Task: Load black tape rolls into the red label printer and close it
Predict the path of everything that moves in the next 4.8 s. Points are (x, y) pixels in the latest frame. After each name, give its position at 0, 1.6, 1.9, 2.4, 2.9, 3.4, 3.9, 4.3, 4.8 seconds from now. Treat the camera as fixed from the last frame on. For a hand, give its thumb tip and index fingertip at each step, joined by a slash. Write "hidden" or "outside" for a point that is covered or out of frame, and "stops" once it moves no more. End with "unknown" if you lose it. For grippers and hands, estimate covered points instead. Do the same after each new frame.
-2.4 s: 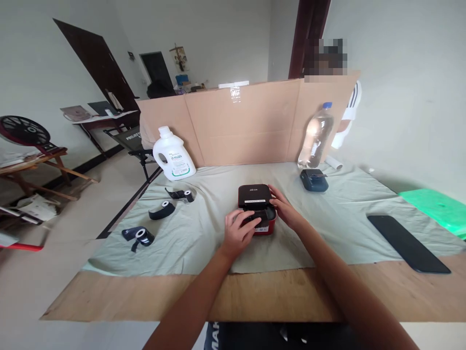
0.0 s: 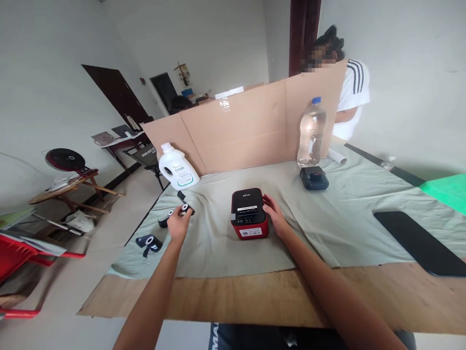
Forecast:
red and black label printer: (250, 214) (189, 190) (186, 191) stops
small dark portable printer: (314, 178) (314, 178) (314, 178) (314, 178) (314, 178) (314, 178) (306, 176) (252, 193) (250, 200)
black tape roll: (186, 209) (181, 238) stops
left hand: (190, 210)/(185, 208) (174, 188)/(174, 183) (168, 188)/(168, 184) (261, 229)/(264, 230) (266, 229)/(263, 230) (268, 233)/(263, 238) (268, 233)/(265, 237) (263, 236)/(263, 239) (249, 223)/(243, 234)

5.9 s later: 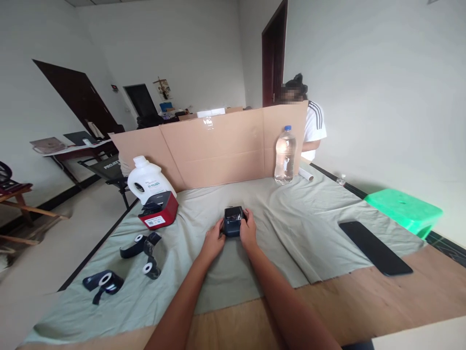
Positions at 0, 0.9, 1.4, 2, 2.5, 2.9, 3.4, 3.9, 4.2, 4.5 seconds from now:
left hand: (223, 236)/(226, 218) (223, 221)/(222, 223) (225, 221)/(221, 223) (225, 220)/(221, 224) (225, 220)/(221, 224) (226, 220)/(221, 223) (227, 220)/(222, 223) (227, 220)/(220, 224) (225, 220)/(219, 224) (223, 222)/(221, 224)

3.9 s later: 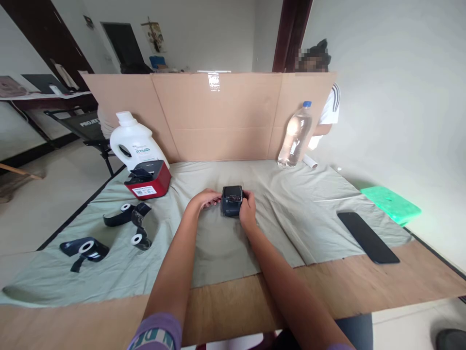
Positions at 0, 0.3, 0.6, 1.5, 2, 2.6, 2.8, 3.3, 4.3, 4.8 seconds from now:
left hand: (226, 198)/(219, 201) (224, 198)/(217, 201) (222, 200)/(219, 201) (222, 199)/(219, 201) (222, 200)/(218, 201) (222, 199)/(219, 200) (223, 195)/(223, 194) (223, 196)/(225, 194) (232, 191)/(232, 189) (230, 195)/(230, 190)

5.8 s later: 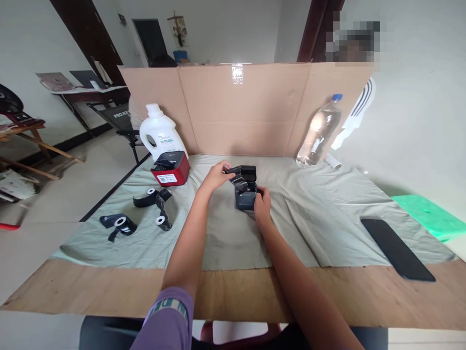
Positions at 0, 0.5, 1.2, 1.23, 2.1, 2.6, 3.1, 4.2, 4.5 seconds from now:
black tape roll: (163, 223) (163, 223) (160, 223) (160, 223) (227, 165) (233, 173) (241, 175) (246, 187) (246, 187)
small black tape roll: (232, 171) (182, 191) (184, 201) stops
left hand: (234, 176)/(234, 170) (181, 192)/(179, 184) (169, 228)/(160, 221) (169, 227)/(161, 221) (238, 162)/(233, 166) (238, 171)/(232, 173) (240, 169)/(238, 176) (252, 213)/(248, 196) (251, 216)/(249, 196)
right hand: (258, 195)/(257, 188) (258, 194)/(257, 188) (257, 194)/(257, 187) (257, 194)/(257, 187) (253, 195)/(254, 185) (237, 187)/(235, 180) (243, 181)/(240, 174) (250, 184)/(244, 181) (250, 184)/(256, 174)

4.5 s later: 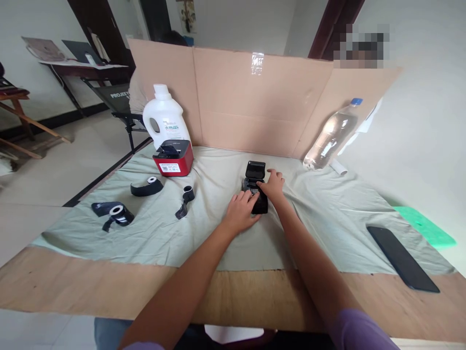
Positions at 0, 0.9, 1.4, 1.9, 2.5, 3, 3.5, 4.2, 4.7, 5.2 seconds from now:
red and black label printer: (174, 158) (174, 158) (174, 158) (174, 158) (174, 158) (174, 158) (174, 158) (196, 152) (258, 190) (259, 197)
small dark portable printer: (255, 191) (254, 195) (254, 195) (250, 192) (327, 177) (320, 181) stops
left hand: (260, 214)/(259, 193) (255, 209)/(258, 202) (256, 207)/(256, 198) (247, 203)/(245, 188) (323, 185)/(321, 174) (298, 186)/(296, 177) (151, 151)/(141, 148) (181, 148)/(184, 147) (246, 198)/(244, 186) (246, 207)/(242, 193)
right hand: (258, 182)/(265, 171) (257, 184)/(257, 176) (256, 185)/(257, 177) unknown

